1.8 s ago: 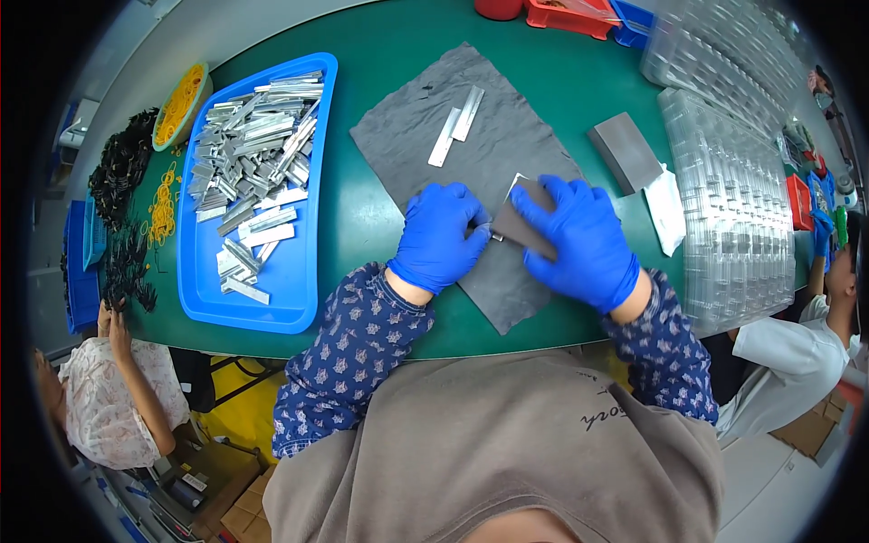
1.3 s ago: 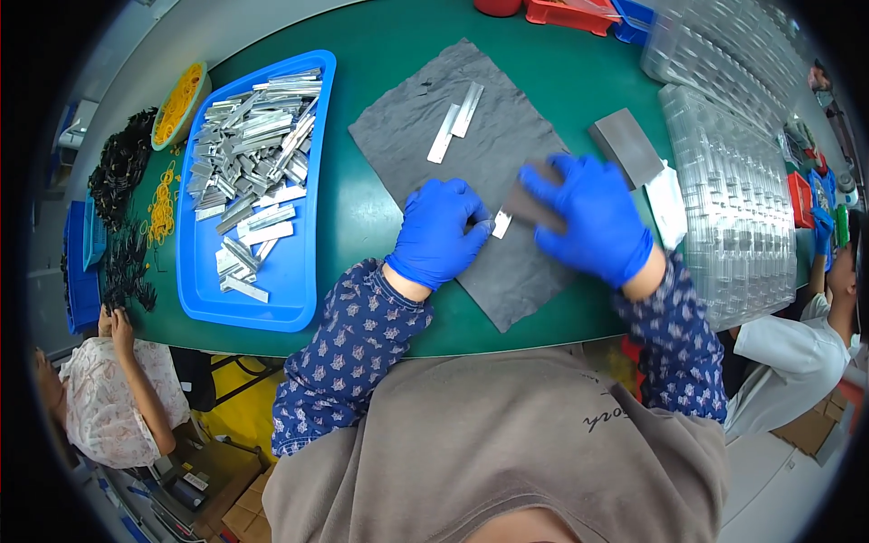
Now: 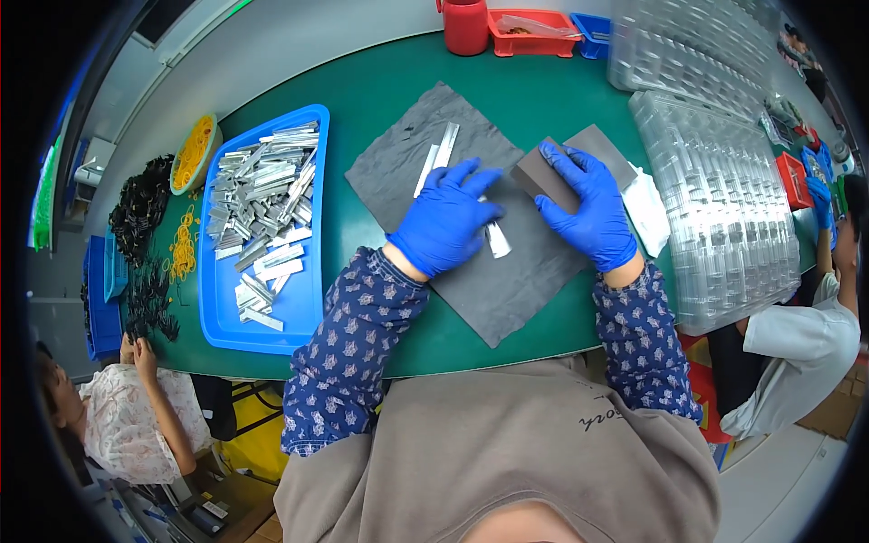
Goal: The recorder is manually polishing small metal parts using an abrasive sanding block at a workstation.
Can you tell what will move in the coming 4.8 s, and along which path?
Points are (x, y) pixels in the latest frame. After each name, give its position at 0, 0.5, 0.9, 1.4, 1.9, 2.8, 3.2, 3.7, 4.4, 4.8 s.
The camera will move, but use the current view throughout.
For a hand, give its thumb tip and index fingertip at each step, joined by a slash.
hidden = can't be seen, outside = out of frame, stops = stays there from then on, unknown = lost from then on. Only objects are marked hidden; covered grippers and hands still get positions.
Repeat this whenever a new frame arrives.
dark gray sanding block: (546, 176) (528, 187) (496, 225) (519, 188) (503, 211) (530, 203) (502, 243) (509, 230) (517, 225) (508, 232)
flat silver metal strip: (493, 231) (487, 221) (473, 243) (489, 223) (480, 234) (491, 228) (497, 209) (492, 246) (498, 242) (515, 194)
left hand: (482, 232)/(497, 214) (473, 257)/(458, 236) (479, 254)/(465, 240) (482, 252)/(465, 240) (480, 251)/(463, 240) (495, 200)/(482, 191) (491, 194)/(479, 185) (494, 194)/(489, 185) stops
right hand: (544, 200)/(548, 147) (531, 212)/(525, 157) (506, 249)/(492, 196) (521, 223)/(506, 174) (515, 228)/(498, 184) (534, 227)/(528, 170) (509, 268)/(501, 211) (519, 255)/(508, 199) (526, 253)/(511, 198) (521, 263)/(498, 210)

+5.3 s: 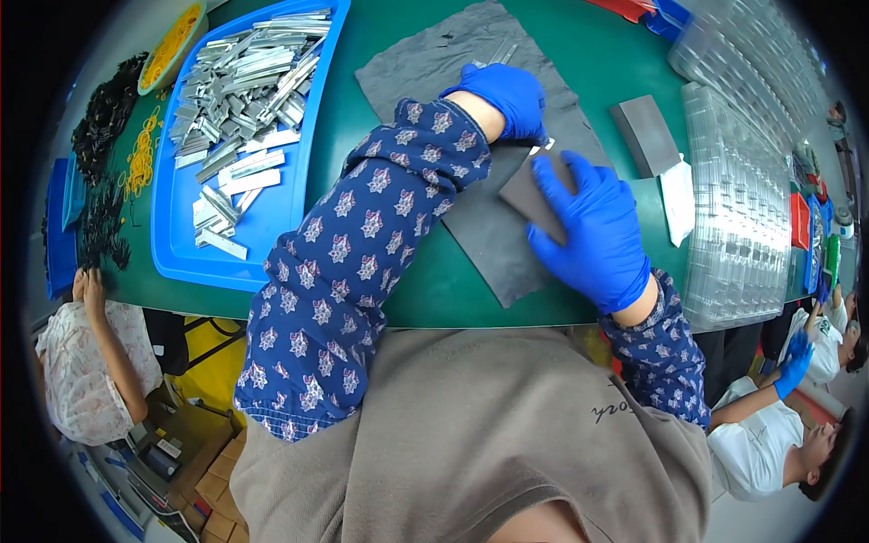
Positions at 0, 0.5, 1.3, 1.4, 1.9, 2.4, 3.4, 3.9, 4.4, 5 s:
dark gray sanding block: (536, 191) (614, 166) (575, 147) (548, 184) (561, 161) (588, 133) (585, 147) (586, 144) (585, 142) (523, 171)
flat silver metal strip: (539, 149) (525, 165) (526, 166) (525, 162) (523, 166) (528, 165) (469, 76) stops
flat silver metal strip: hidden hidden hidden hidden hidden hidden hidden (443, 130) (507, 180) (492, 189)
left hand: (537, 138)/(521, 124) (521, 133)/(515, 125) (505, 188)/(494, 187) (504, 188)/(493, 188) (503, 189)/(492, 189) (503, 188)/(487, 190) (283, 130)/(285, 113) (436, 143)/(434, 118) (482, 197)/(475, 180) (497, 201)/(483, 192)
right hand: (549, 217)/(548, 152) (608, 191)/(629, 137) (577, 178)/(574, 118) (554, 218)/(541, 158) (562, 199)/(546, 142) (584, 161)/(591, 108) (579, 173)/(589, 118) (581, 172)/(590, 118) (580, 171)/(592, 115) (528, 198)/(527, 135)

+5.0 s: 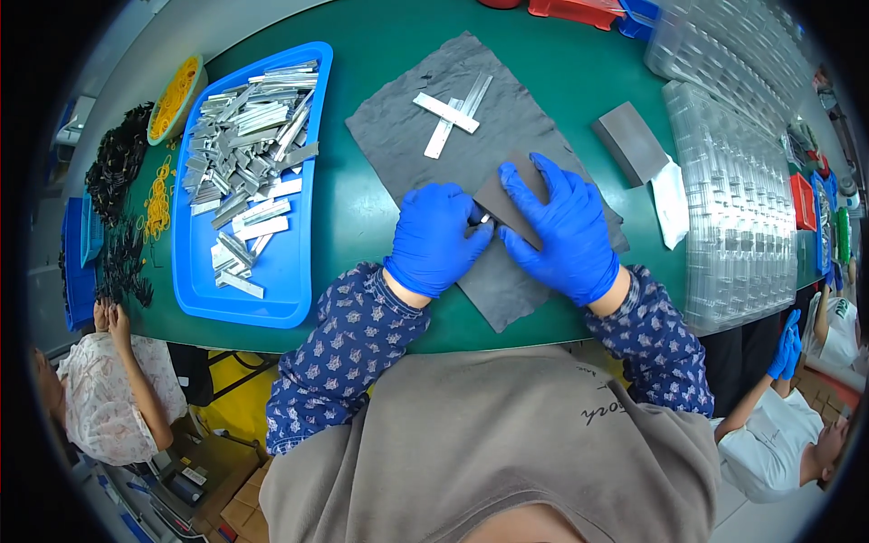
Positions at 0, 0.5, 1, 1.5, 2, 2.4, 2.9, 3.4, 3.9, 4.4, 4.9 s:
dark gray sanding block: (511, 198) (570, 154) (597, 143) (574, 155) (565, 153) (555, 153) (564, 154) (547, 157) (554, 148) (497, 181) (564, 143)
flat silver metal strip: (485, 219) (505, 198) (504, 198) (507, 199) (502, 191) (503, 192) (497, 184) (491, 187) (497, 184) (475, 206) (492, 184)
left hand: (490, 229)/(476, 222) (486, 231)/(472, 231) (487, 233)/(471, 231) (501, 179)/(522, 175) (482, 216)/(467, 211) (486, 216)/(470, 216) (485, 213)/(469, 208) (479, 213)/(467, 207) (478, 216)/(465, 214) (478, 212)/(465, 212) (485, 180)/(505, 168)
right hand: (518, 224)/(510, 163) (556, 189)/(565, 129) (585, 163)/(604, 111) (569, 180)/(584, 124) (553, 180)/(566, 123) (541, 183)/(547, 125) (555, 174)/(569, 122) (542, 182)/(554, 126) (534, 178)/(541, 119) (503, 203)/(501, 145) (558, 164)/(578, 107)

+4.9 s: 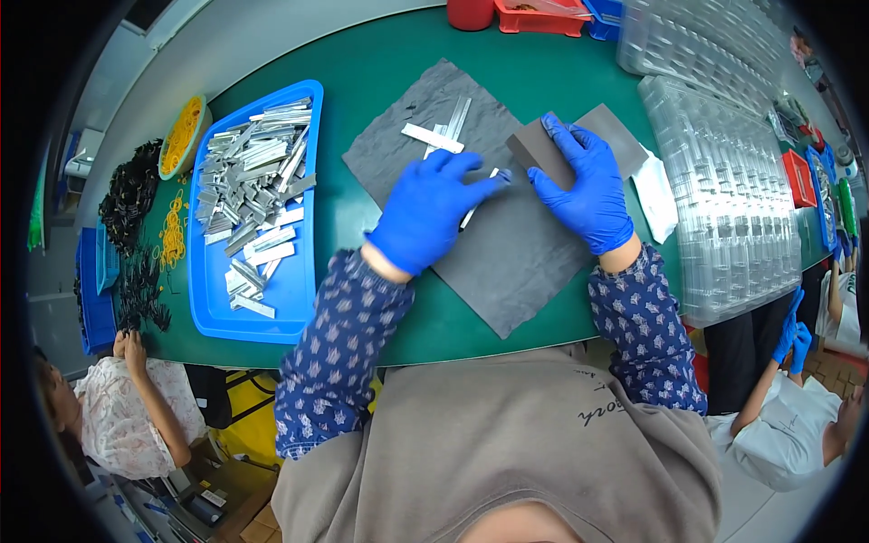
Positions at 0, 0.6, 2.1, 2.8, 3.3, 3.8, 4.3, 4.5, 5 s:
dark gray sanding block: (540, 153) (553, 147) (511, 184) (517, 169) (524, 155) (514, 175) (495, 187) (540, 148) (501, 199)
left hand: (470, 196)/(487, 183) (476, 220)/(459, 218) stops
right hand: (537, 174)/(550, 117) (538, 170)/(552, 115) (509, 210)/(497, 158) (516, 196)/(503, 146) (524, 179)/(515, 130) (515, 200)/(501, 155) (504, 208)/(491, 166) (537, 170)/(533, 128) (510, 209)/(499, 155)

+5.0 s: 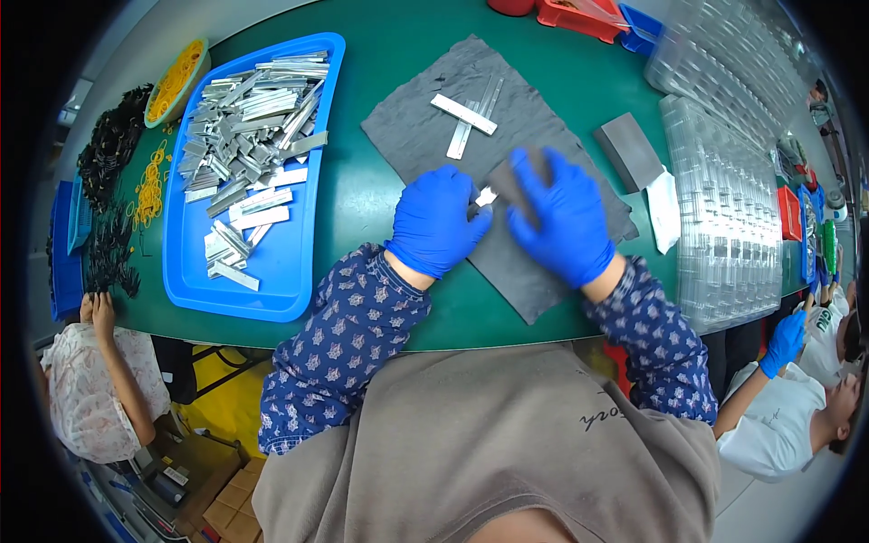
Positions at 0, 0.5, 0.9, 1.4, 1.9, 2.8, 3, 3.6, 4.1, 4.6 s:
dark gray sanding block: (519, 187) (588, 142) (560, 167) (523, 192) (496, 201) (482, 223) (466, 266) (508, 203) (490, 232) (512, 214)
flat silver metal strip: (486, 197) (501, 181) (490, 184) (483, 202) (516, 163) (510, 171) (503, 184) (531, 164) (508, 178) (499, 182)
left hand: (487, 209)/(471, 198) (484, 205)/(464, 199) (512, 154)/(497, 143) (508, 149)/(495, 135) (512, 153)/(493, 132) (512, 154)/(493, 131) (517, 157)/(498, 133) (522, 153)/(508, 132) (515, 154)/(502, 137) (515, 153)/(501, 136)
right hand: (525, 199)/(524, 143) (574, 156)/(598, 108) (554, 192)/(564, 135) (513, 222)/(519, 165) (501, 225)/(503, 170) (485, 249)/(484, 193) (480, 296)/(461, 236) (506, 230)/(507, 171) (507, 259)/(489, 198) (516, 243)/(506, 187)

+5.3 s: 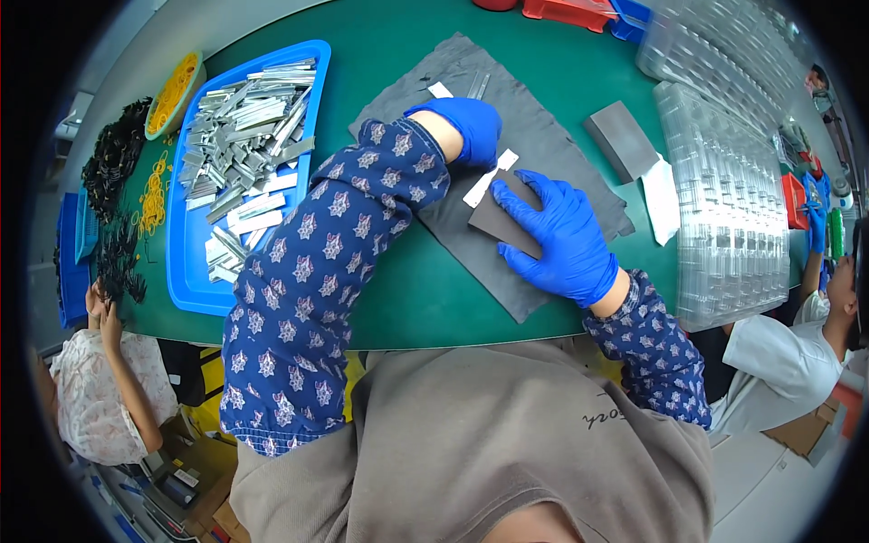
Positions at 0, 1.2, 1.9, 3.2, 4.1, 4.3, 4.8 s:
dark gray sanding block: (504, 213) (565, 161) (540, 172) (586, 136) (589, 138) (542, 161) (575, 161)
flat silver metal strip: (490, 178) (502, 165) (500, 181) (506, 179) (506, 179) (496, 186) (506, 186)
left hand: (486, 166)/(475, 149) (479, 166)/(468, 148) (486, 211)/(470, 196) (487, 210)/(471, 201) (487, 210)/(471, 201) (485, 209)/(469, 201) (488, 192)/(472, 187)
right hand: (509, 246)/(497, 186) (559, 181)/(575, 133) (539, 197)/(538, 141) (581, 154)/(589, 108) (582, 159)/(587, 113) (551, 180)/(551, 131) (574, 186)/(575, 132)

